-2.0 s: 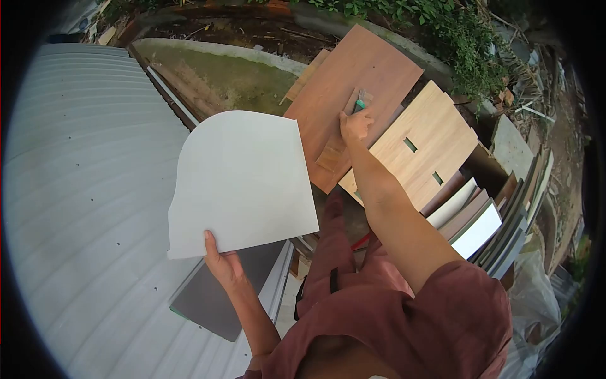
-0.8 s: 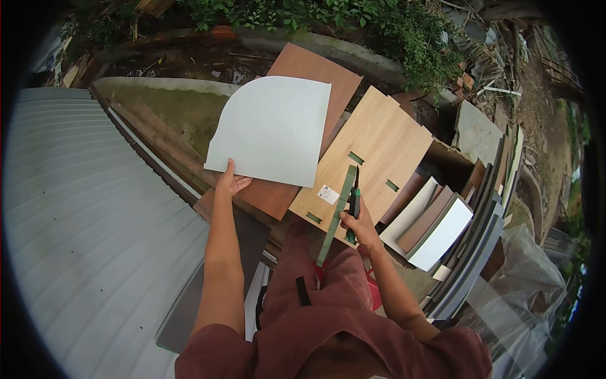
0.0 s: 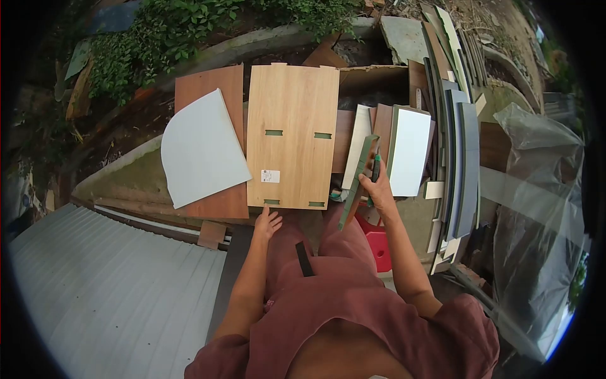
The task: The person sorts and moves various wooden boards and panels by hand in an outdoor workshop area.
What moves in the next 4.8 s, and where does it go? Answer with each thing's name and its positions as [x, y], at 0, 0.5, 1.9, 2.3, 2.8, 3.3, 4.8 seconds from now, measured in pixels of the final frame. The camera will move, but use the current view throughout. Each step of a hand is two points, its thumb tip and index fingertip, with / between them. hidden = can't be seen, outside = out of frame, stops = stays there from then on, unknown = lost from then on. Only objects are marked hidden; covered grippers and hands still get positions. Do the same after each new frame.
light wood panel with slots: [293, 136] [297, 137] [306, 143] [302, 138] [295, 203] [292, 214] [329, 236]
green and black utility knife: [375, 172] [417, 146] [361, 144] [359, 133] [347, 223] [297, 259] [374, 227]
narrow brown wood strip: [358, 183] [404, 163] stops
left hand: [267, 204]/[269, 211] [281, 193]/[287, 197] [289, 208]/[288, 199] [276, 206]/[272, 197] [257, 322]/[229, 295] [311, 304]/[285, 276] [289, 298]/[273, 283]
right hand: [361, 176]/[374, 156] [406, 154]/[424, 144] [353, 131]/[351, 132] [349, 122]/[342, 122] [338, 209]/[333, 219] [299, 238]/[290, 249] [380, 241]/[385, 218]

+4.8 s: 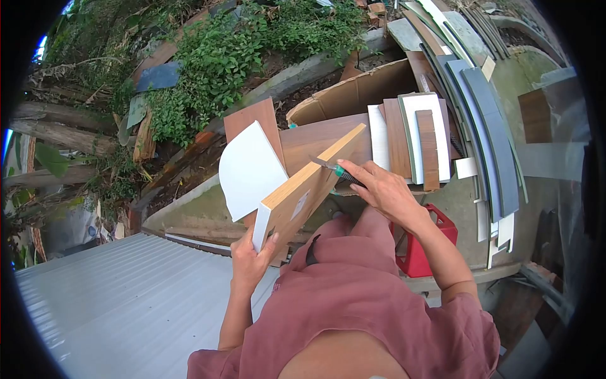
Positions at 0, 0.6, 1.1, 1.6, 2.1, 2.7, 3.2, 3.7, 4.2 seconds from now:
light wood panel with slots: [311, 188] [300, 190] [295, 197] [299, 197] [299, 198] [289, 188] [302, 177] [308, 167] [305, 169]
green and black utility knife: [341, 172] [379, 136] [366, 156] [365, 177] [358, 193] [359, 197] [351, 197] [347, 238] [329, 210]
left hand: [276, 236]/[266, 223] [264, 239]/[255, 233] [256, 236]/[249, 231] [260, 238]/[253, 234] [260, 236]/[253, 231] [239, 187]/[235, 182] [278, 155]/[269, 137] [271, 132]/[263, 126] [263, 133]/[257, 129]
right hand: [357, 189]/[344, 161] [381, 143]/[378, 129] [363, 150]/[360, 148] [361, 168]/[358, 170] [352, 190]/[351, 192] [355, 202]/[357, 193] [354, 210]/[355, 186] [344, 254]/[344, 226] [330, 208]/[329, 206]

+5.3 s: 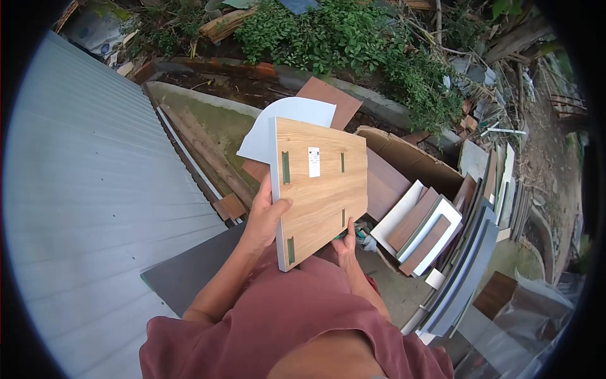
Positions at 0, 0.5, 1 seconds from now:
light wood panel with slots: [320, 187] [333, 158] [348, 163]
left hand: [289, 203]/[285, 167] [290, 196]/[291, 187] [250, 168]/[255, 177]
right hand: [352, 217]/[342, 211] [382, 154]/[381, 152] [386, 158]/[388, 159]

